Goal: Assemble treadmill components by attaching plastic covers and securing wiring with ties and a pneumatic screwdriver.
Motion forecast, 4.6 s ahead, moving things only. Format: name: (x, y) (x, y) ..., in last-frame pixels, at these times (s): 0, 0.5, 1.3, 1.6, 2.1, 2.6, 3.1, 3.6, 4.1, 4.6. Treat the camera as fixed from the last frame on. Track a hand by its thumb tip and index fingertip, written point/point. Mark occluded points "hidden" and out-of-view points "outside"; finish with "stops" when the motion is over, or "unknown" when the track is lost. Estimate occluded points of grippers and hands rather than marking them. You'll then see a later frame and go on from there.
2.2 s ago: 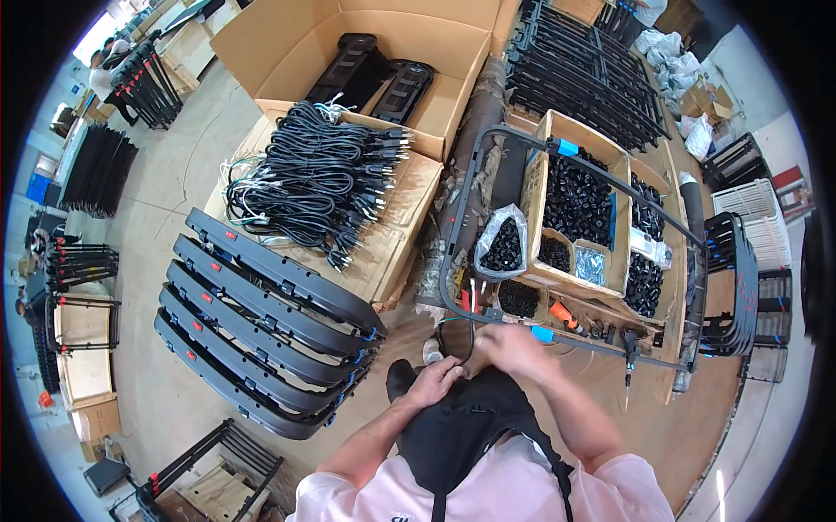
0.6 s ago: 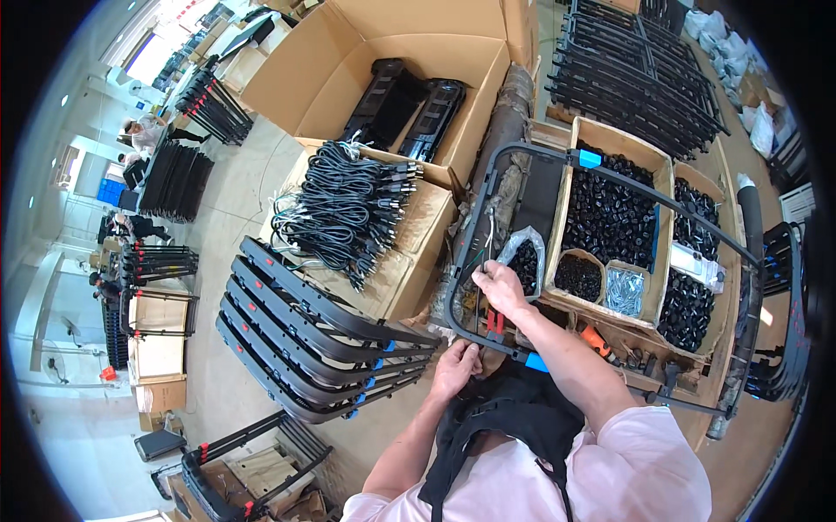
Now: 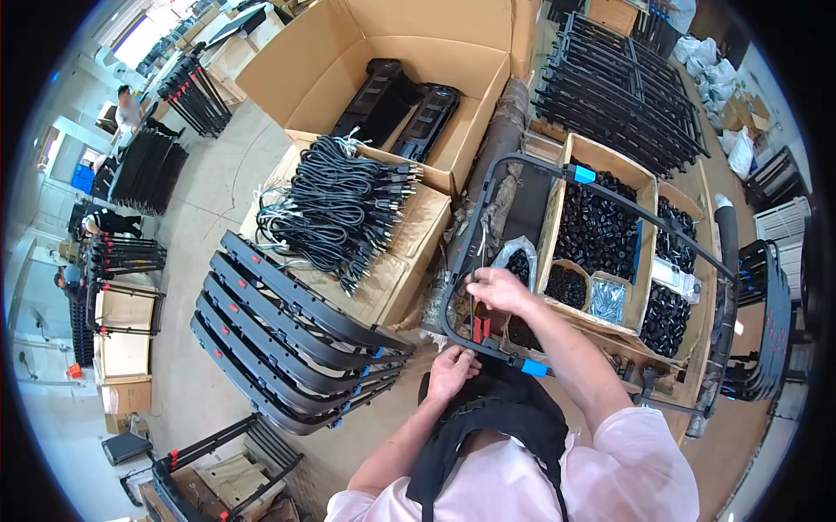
black power cord with wire leads: (473, 307) (479, 301) (480, 298) (480, 295) (476, 309) (487, 313) (483, 314) (462, 356) stops
small black plastic cord clip: hidden hidden (517, 267) hidden hidden hidden hidden hidden (464, 352) (463, 354)
right hand: (472, 284)/(473, 284) (510, 290)/(511, 284) (514, 276)/(514, 272) (464, 362)/(460, 354) (463, 378)/(462, 365) (488, 354)/(483, 354) (476, 362)/(476, 361) (471, 357)/(468, 346) (471, 356)/(469, 348) (467, 361)/(460, 355)

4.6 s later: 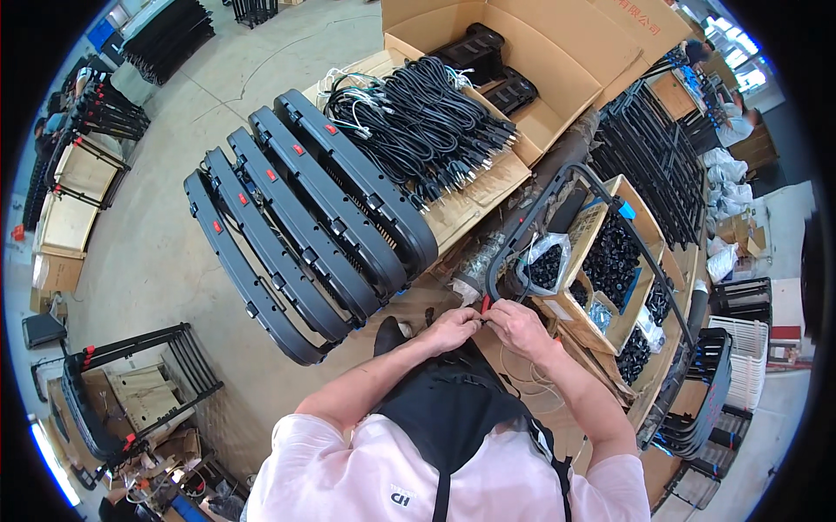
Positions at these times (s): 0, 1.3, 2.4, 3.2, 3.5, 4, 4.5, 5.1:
red-handled pliers: (487, 303) (487, 303) (489, 356) (485, 352) (478, 344) (477, 345) (487, 358) (488, 305)
left hand: (477, 325)/(479, 326) (474, 328)/(473, 332) (472, 318)/(472, 321) (512, 294)/(497, 285) (519, 291)/(504, 284) stops
right hand: (494, 326)/(491, 318) (475, 315)/(479, 315) (475, 376)/(498, 342) (466, 367)/(497, 334) (453, 354)/(494, 329) (451, 354)/(490, 330) (469, 374)/(481, 356) (453, 315)/(452, 322)

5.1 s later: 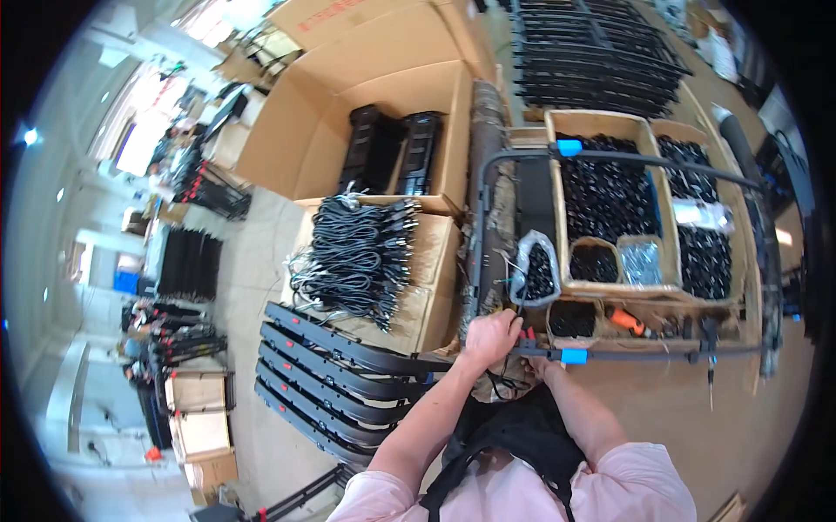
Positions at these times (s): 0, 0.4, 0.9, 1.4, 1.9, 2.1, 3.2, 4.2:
black vented plastic cover: (419, 154) (419, 154) (419, 154) (413, 168) (414, 136) (380, 110) (509, 245) (498, 231)
left hand: (520, 318)/(510, 321) (404, 260)/(405, 257) (404, 171)/(401, 174) (429, 161)/(424, 167) (412, 142)/(408, 143) (362, 102)/(354, 106) (484, 305)/(469, 289) (557, 334)/(565, 336)
right hand: (518, 351)/(521, 357) (539, 376)/(541, 374) (604, 391)/(602, 390) (624, 429)/(625, 429) (625, 403)/(625, 404) (633, 313)/(632, 310) (515, 295)/(522, 294) (615, 381)/(607, 385)

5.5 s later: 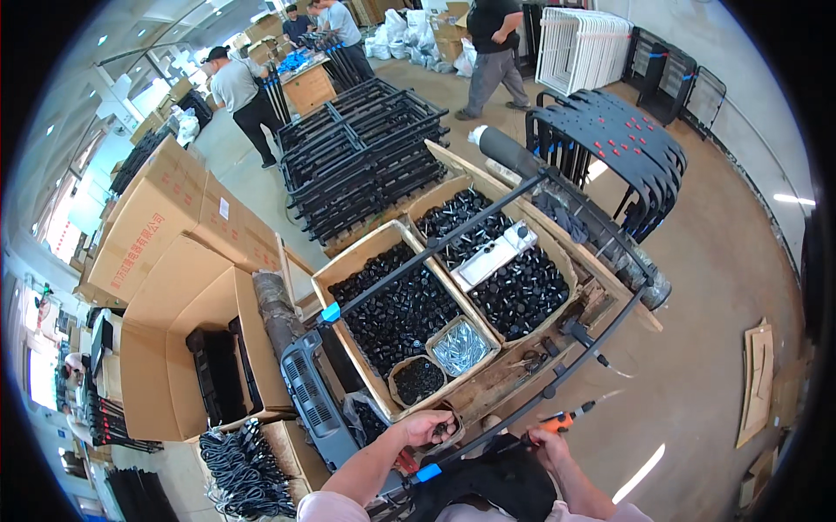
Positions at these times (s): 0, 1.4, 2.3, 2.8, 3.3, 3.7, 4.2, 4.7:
orange pneumatic screwdriver: (555, 423) (381, 428) (298, 427) (296, 427) (296, 427) (377, 458) (446, 496) (423, 486)
handful of black screws: (441, 428) (382, 431) hidden hidden hidden (389, 459) (438, 487) (440, 490)
left hand: (451, 414)/(451, 423) (363, 419)/(372, 415) (349, 419)/(355, 419) (352, 414)/(359, 413) (351, 419)/(358, 420) (369, 445)/(382, 444) (417, 476)/(429, 472) (423, 482)/(435, 479)
right hand: (534, 431)/(535, 418) (386, 432)/(374, 402) (307, 433)/(292, 412) (306, 433)/(295, 420) (303, 434)/(289, 412) (376, 464)/(364, 432) (448, 495)/(433, 472) (426, 486)/(409, 465)

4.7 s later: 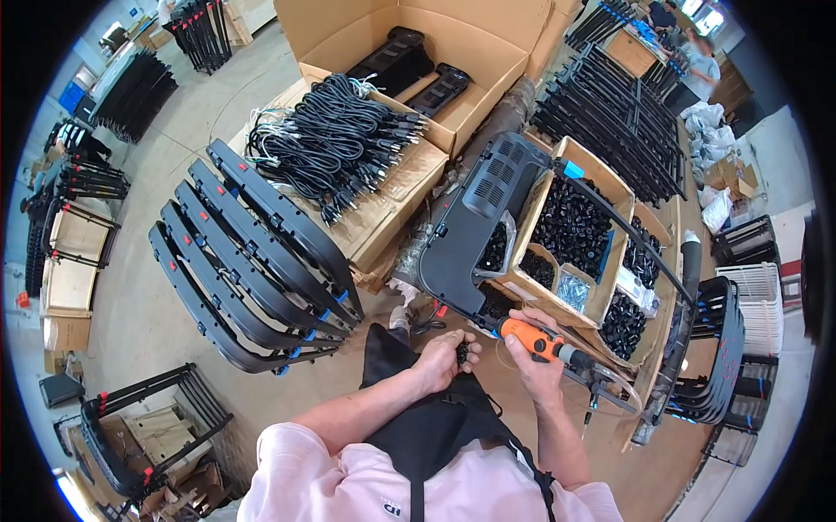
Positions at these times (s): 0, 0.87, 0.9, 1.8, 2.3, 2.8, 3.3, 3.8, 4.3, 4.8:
orange pneumatic screwdriver: (533, 339) (508, 325) (510, 324) (518, 335) (508, 334) (494, 314) (473, 307) (474, 300) (503, 284) (487, 252)
handful of black screws: (462, 352) (457, 346) (456, 346) (445, 336) (446, 334) (444, 334) (441, 336) (433, 333) (442, 299) (449, 292)
left hand: (460, 331)/(473, 340) (455, 326)/(469, 335) (455, 325)/(469, 334) (446, 310)/(456, 318) (446, 303)/(455, 312) (440, 310)/(455, 316) (442, 313)/(453, 317) (434, 306)/(447, 311) (439, 273)/(453, 277) (444, 267)/(461, 271)
right hand: (510, 340)/(526, 313) (485, 333)/(492, 311) (488, 332)/(495, 309) (494, 339)/(508, 307) (485, 338)/(497, 306) (470, 318)/(477, 289) (453, 314)/(455, 290) (454, 311)/(455, 286) (478, 294)/(487, 257) (462, 261)/(470, 228)

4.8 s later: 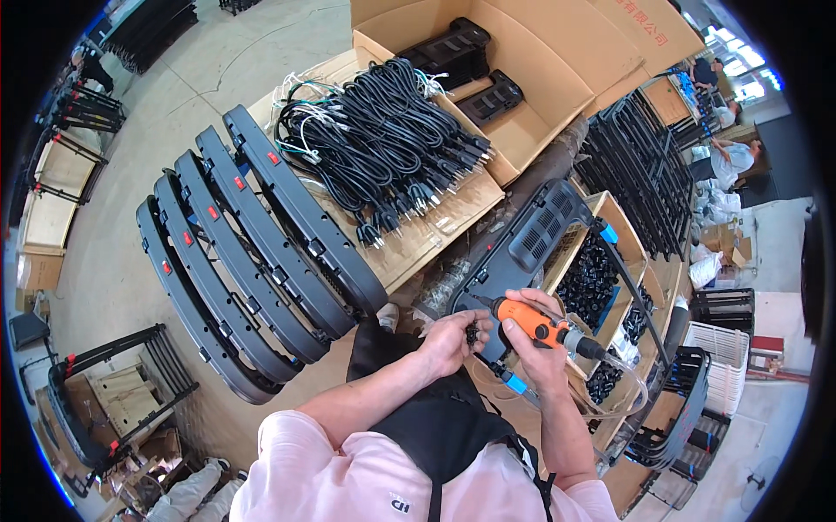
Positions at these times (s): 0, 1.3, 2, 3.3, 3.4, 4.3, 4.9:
orange pneumatic screwdriver: (534, 324) (522, 304) (642, 298) (628, 221) (628, 220) (641, 215) (634, 206)
handful of black screws: (472, 334) (455, 329) (565, 286) (563, 273) (564, 273) (575, 229) (578, 229)
left hand: (472, 309)/(487, 315) (459, 299)/(468, 310) (571, 262)/(581, 270) (564, 253)/(571, 259) (565, 251)/(572, 256) (571, 207)/(579, 212) (571, 207)/(584, 213)
right hand: (508, 326)/(523, 294) (496, 308)/(508, 277) (624, 296)/(638, 272) (615, 220)/(618, 210) (615, 219)/(619, 209) (628, 213)/(632, 197) (621, 203)/(627, 187)

